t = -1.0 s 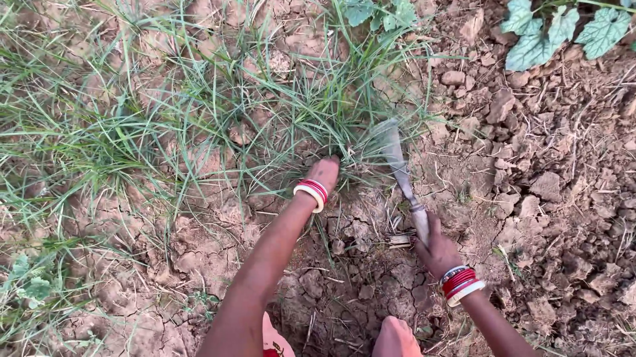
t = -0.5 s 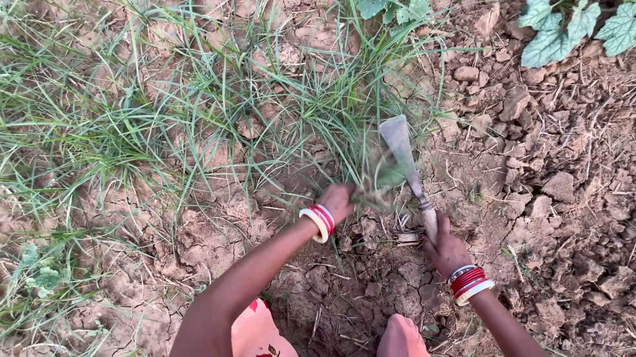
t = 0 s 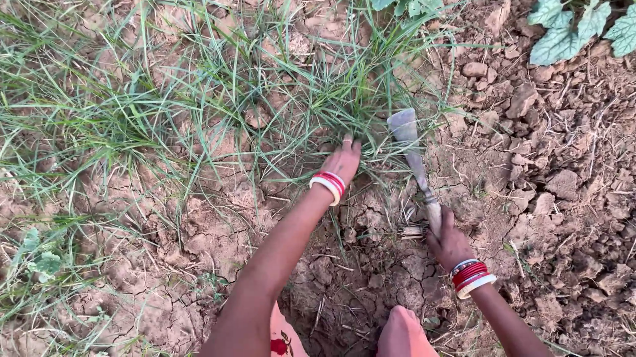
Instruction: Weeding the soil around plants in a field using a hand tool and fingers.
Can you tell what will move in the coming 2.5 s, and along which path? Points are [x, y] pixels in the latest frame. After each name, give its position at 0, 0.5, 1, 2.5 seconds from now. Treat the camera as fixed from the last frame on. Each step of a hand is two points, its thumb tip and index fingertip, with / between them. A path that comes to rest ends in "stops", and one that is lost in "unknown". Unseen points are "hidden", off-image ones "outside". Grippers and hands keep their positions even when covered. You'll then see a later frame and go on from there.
metal hand hoe with wooden handle: [418, 171] [417, 170] [417, 175] [355, 174]
bunch of green grass weeds: [366, 151] [353, 150] [368, 167] [254, 170]
left hand: [350, 156]/[351, 149] [344, 153]/[342, 154] [343, 174]/[346, 173] [263, 201]/[263, 201]
right hand: [431, 234]/[444, 208] [431, 232]/[444, 206] [432, 234]/[445, 210] [386, 213]/[381, 180]

